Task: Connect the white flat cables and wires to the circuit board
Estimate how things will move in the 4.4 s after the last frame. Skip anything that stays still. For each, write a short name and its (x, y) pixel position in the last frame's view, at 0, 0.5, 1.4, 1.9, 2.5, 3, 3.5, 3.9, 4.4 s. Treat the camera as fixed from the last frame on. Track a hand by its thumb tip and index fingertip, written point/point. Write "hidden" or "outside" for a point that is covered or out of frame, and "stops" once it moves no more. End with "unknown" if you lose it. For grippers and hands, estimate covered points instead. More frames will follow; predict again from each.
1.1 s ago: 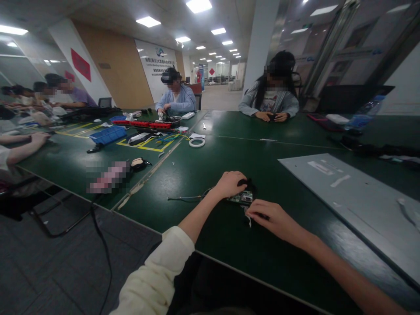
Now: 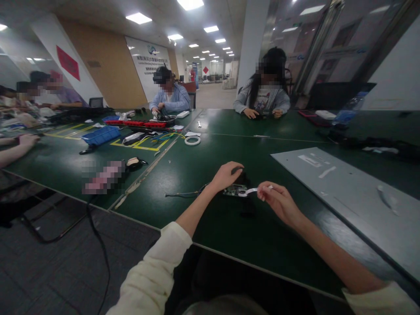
grey metal display panel: (354, 193) (354, 193) (354, 193) (354, 193) (354, 193) (354, 193) (354, 193) (354, 193) (348, 202)
white flat cable strip: (251, 191) (255, 181) (242, 176) (245, 175) (245, 178) stops
white flat cable strip: (327, 172) (327, 172) (327, 172) (327, 172) (327, 172) (327, 172) (327, 172) (320, 170) (303, 170)
left hand: (243, 171)/(246, 170) (251, 180)/(249, 183) (233, 169)/(234, 166) (238, 168)/(241, 163) (243, 180)/(247, 181) stops
right hand: (263, 188)/(260, 193) (264, 183)/(258, 179) (253, 182)/(249, 179) (255, 179)/(252, 174) (252, 182)/(251, 178) (287, 169)/(289, 166) unknown

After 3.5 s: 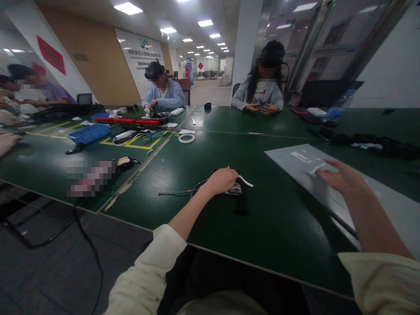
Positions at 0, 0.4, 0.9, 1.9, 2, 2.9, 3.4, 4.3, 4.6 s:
grey metal display panel: (350, 192) (350, 192) (338, 198) (327, 205) stops
white flat cable strip: (316, 168) (311, 166) (295, 167) (220, 184) (221, 184) (219, 183) (218, 184) (212, 175) (219, 182)
white flat cable strip: (380, 197) (380, 197) (380, 197) (380, 197) (380, 197) (338, 193) (276, 164) (229, 182) (215, 187)

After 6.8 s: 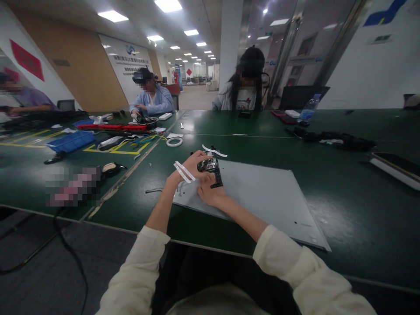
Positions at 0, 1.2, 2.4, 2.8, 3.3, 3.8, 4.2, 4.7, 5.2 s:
circuit board with black bracket and wires: (207, 166) (221, 180) (224, 175) (224, 177) (225, 180) stops
white flat cable strip: (214, 152) (230, 168) (231, 163) (231, 166) (232, 168) (232, 170) (232, 166) (230, 167) (229, 170)
white flat cable strip: (186, 171) (202, 181) (204, 180) (205, 183) (205, 184) (206, 185) (206, 185) (206, 186) (208, 181)
white flat cable strip: (182, 173) (198, 183) (201, 184) (202, 186) (202, 187) (201, 187) (202, 186) (201, 187) (205, 184)
left hand: (207, 174)/(214, 159) (221, 189)/(228, 174) (226, 183)/(228, 170) (226, 185)/(229, 173) (226, 188)/(229, 176) (227, 190)/(230, 178) (227, 190)/(229, 178) (228, 190)/(230, 178) (225, 172)/(228, 169)

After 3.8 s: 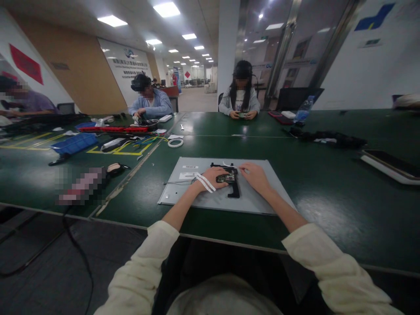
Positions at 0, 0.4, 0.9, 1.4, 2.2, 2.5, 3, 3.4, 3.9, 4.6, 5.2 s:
white flat cable strip: (207, 182) (208, 182) (207, 183) (209, 178) (219, 173) stops
white flat cable strip: (203, 184) (204, 183) (203, 184) (207, 181) (217, 176) stops
left hand: (227, 185)/(230, 175) (227, 186)/(230, 175) (228, 186)/(230, 175) (225, 169)/(228, 166) (230, 170)/(230, 169) stops
right hand: (242, 170)/(238, 169) (242, 166)/(238, 165) (239, 170)/(236, 170) (241, 173)/(238, 174) (242, 176)/(238, 175) (242, 174)/(238, 174) (240, 177)/(237, 177) (242, 176)/(237, 174) (239, 179)/(236, 178) (241, 180)/(236, 180) (244, 179)/(236, 174)

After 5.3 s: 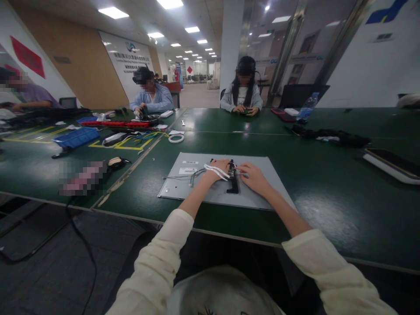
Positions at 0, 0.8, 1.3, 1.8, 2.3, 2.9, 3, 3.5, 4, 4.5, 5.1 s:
white flat cable strip: (234, 167) (237, 161) (240, 154) (237, 164) stops
left hand: (229, 166)/(230, 162) (229, 166)/(227, 155) (230, 167)/(226, 153) (229, 167)/(225, 153) (229, 166)/(228, 166) (228, 167)/(230, 164) (228, 167)/(229, 164) (228, 166)/(229, 165) (228, 165)/(227, 166) (227, 165)/(227, 162) (229, 161)/(232, 153)
right hand: (242, 175)/(234, 170) (244, 165)/(239, 163) (246, 160)/(241, 156) (241, 171)/(235, 167) (240, 174)/(236, 172) (242, 176)/(230, 168) (241, 177)/(230, 167) (244, 180)/(236, 163) (244, 178)/(236, 164) (247, 174)/(240, 163) (231, 176)/(230, 181)

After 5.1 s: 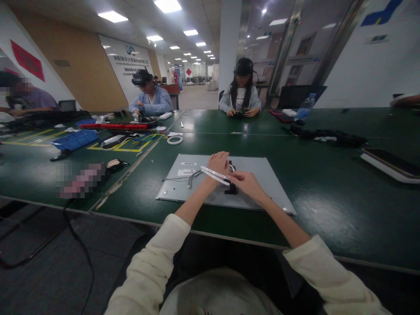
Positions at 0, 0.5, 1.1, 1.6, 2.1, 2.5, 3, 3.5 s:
white flat cable strip: (216, 172) (218, 171) (238, 167) (239, 168) (236, 172) stops
white flat cable strip: (215, 177) (211, 174) (206, 171) stops
left hand: (227, 162)/(230, 154) (220, 159)/(224, 152) (232, 162)/(230, 171) (236, 170)/(230, 175) (235, 172)/(230, 177) (232, 165)/(226, 177) (233, 166)/(227, 176) (230, 168)/(232, 171)
right hand: (228, 177)/(228, 182) (234, 174)/(233, 178) (245, 165)/(246, 172) (246, 165)/(241, 168) (238, 170)/(238, 177) (239, 170)/(240, 178) stops

